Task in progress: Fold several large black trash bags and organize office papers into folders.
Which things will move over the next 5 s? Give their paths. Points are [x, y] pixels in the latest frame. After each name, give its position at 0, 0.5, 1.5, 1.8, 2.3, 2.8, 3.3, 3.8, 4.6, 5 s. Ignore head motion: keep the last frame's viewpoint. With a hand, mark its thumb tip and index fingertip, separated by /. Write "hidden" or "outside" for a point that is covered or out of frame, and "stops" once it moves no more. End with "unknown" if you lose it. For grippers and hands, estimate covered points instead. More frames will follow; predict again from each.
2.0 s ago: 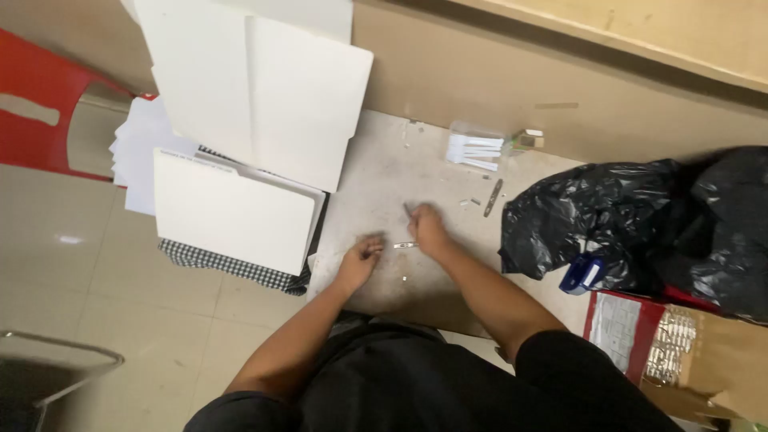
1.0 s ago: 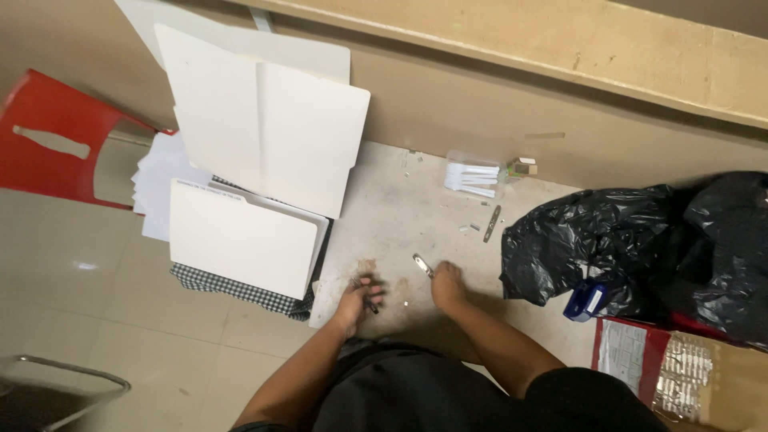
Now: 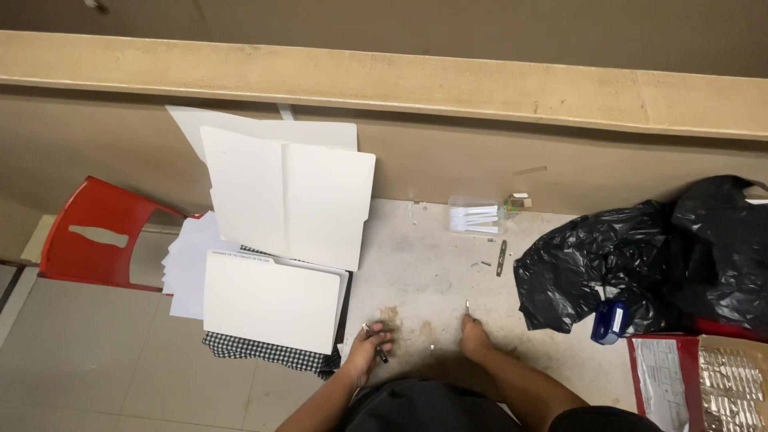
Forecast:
bunch of metal paper fasteners: [376, 343] [383, 336] [382, 330] [412, 328] [529, 359] [618, 378] [669, 381] [737, 399] [758, 404] [744, 390]
shiny metal paper fastener: [468, 311] [408, 321] [394, 319] [425, 315] [534, 355] [624, 378] [674, 383] [746, 398] [761, 406] outside
left hand: [381, 333]/[382, 326] [396, 333]/[396, 324] [391, 323]/[395, 321] [423, 318]/[428, 316] [540, 353]/[548, 349] [639, 382]/[644, 371] [687, 383]/[696, 375] [762, 398]/[754, 394] [757, 407]/[755, 405] [750, 398]/[753, 389]
right hand: [466, 336]/[463, 326] [418, 348]/[419, 333] [398, 335]/[398, 327] [427, 336]/[427, 334] [543, 382]/[539, 373] [627, 415]/[621, 401] [676, 419]/[666, 409] outside/[756, 429] outside outside

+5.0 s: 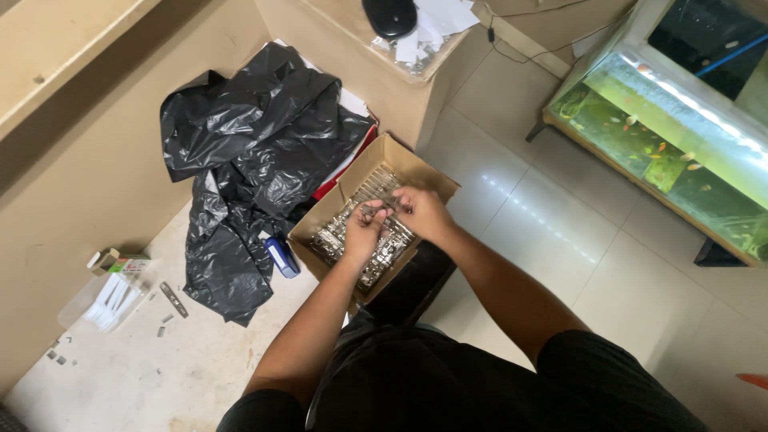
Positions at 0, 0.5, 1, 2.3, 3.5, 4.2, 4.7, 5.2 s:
bunch of metal paper fasteners: [374, 212] [368, 245] [365, 254] [390, 221] [348, 255] stops
left hand: [384, 212]/[382, 202] [376, 244]/[376, 236] [373, 253]/[373, 243] [385, 228]/[391, 216] [345, 255]/[348, 247] [349, 255]/[350, 245] [344, 258]/[344, 249] [353, 251]/[354, 243]
right hand: [398, 211]/[395, 194] [413, 205]/[410, 199] [410, 198]/[410, 198] [404, 243]/[405, 232] [400, 221]/[403, 214] [394, 205]/[399, 182] [396, 200]/[395, 191] [379, 207]/[378, 197]

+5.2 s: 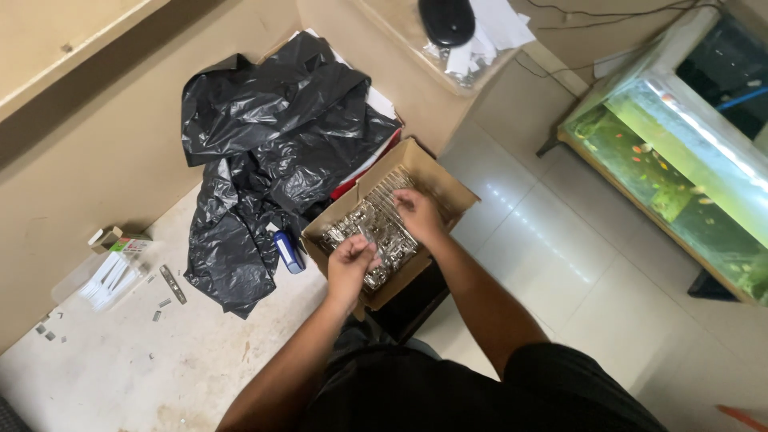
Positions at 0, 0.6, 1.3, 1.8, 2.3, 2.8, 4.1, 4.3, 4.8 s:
bunch of metal paper fasteners: [370, 250] [395, 241] [349, 259] [350, 252] [357, 242] [396, 231] [345, 252] [370, 237] [391, 240]
left hand: [371, 247]/[372, 239] [396, 243]/[395, 238] [353, 256]/[348, 249] [355, 249]/[352, 242] [362, 240]/[358, 233] [396, 227]/[398, 221] [351, 247]/[349, 240] [368, 236]/[367, 232] [385, 237]/[387, 238]
right hand: [397, 205]/[396, 195] [411, 255]/[409, 243] [377, 196]/[387, 187] [373, 194]/[384, 181] [382, 198]/[381, 188] [405, 243]/[404, 228] [383, 210]/[384, 199] [381, 240]/[378, 228] [398, 248]/[397, 237]

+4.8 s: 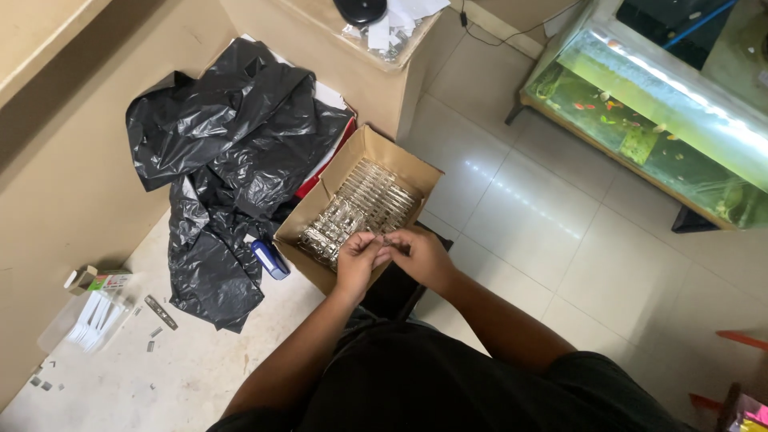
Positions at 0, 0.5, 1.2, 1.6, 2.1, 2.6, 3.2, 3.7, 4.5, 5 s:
bunch of metal paper fasteners: [383, 241] [382, 184] hidden hidden hidden hidden hidden hidden hidden hidden
left hand: [377, 239]/[379, 240] [362, 245]/[363, 233] [352, 250]/[356, 241] [352, 251]/[356, 242] [350, 254]/[353, 243] [355, 260]/[359, 249] [357, 272]/[360, 259] [312, 305]/[312, 290] [180, 373]/[178, 359] [179, 364]/[178, 351]
right hand: [390, 249]/[387, 238] [391, 196]/[384, 186] [394, 203]/[393, 189] [388, 201]/[383, 193] [393, 202]/[394, 194] [406, 243]/[404, 228] [394, 262]/[390, 246] [334, 284]/[323, 271] [199, 356]/[188, 349] [177, 211]/[158, 197]

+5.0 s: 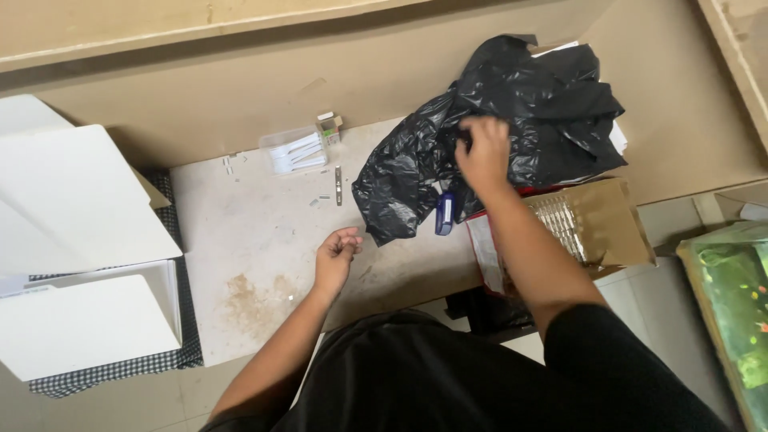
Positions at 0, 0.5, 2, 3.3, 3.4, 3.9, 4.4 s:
black trash bag: [534, 98] [547, 104] [430, 192] [352, 251] [363, 252] [371, 247] [376, 256]
left hand: [353, 241]/[357, 232] [410, 198]/[414, 189] [355, 262]/[364, 248] [240, 285]/[252, 284] [239, 289]/[251, 284] [282, 294]/[279, 291] [274, 280]/[283, 284]
right hand: [460, 143]/[464, 126] [520, 95]/[521, 84] [506, 170]/[490, 164] [459, 207]/[458, 195] [475, 208]/[471, 195] [464, 215]/[457, 222] [451, 210]/[459, 210]

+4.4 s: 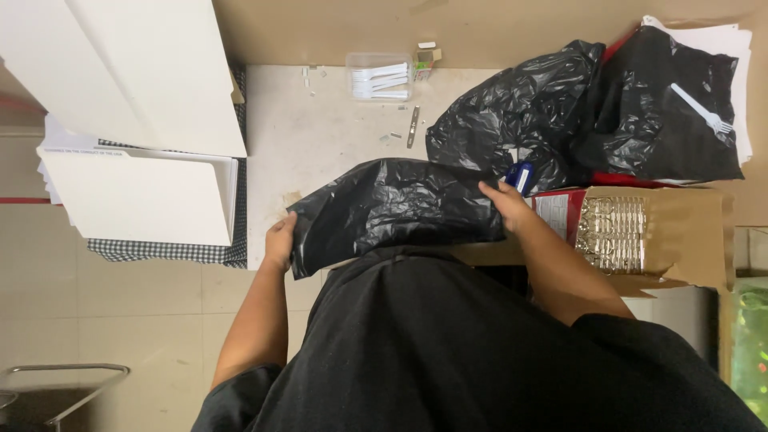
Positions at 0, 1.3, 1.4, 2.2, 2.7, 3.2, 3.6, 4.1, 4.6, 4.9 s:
black trash bag: [396, 210] [393, 183] [392, 197] [390, 221] [390, 219] [393, 206] [393, 189] [395, 203] [389, 198] [394, 205]
left hand: [289, 210]/[297, 217] [270, 202]/[265, 189] [276, 212]/[286, 213] [289, 243]/[287, 244] [291, 227]/[280, 242] [285, 218]/[284, 217] [272, 204]/[274, 196] [292, 211]/[289, 213] [293, 198]/[270, 189] [312, 190]/[300, 163]
right hand: [486, 181]/[495, 182] [502, 166]/[501, 158] [495, 177]/[496, 173] [491, 223]/[491, 203] [486, 203]/[496, 202] [498, 193]/[496, 183] [508, 168]/[510, 144] [497, 180]/[497, 176] [490, 168]/[495, 149] [471, 175]/[470, 147]

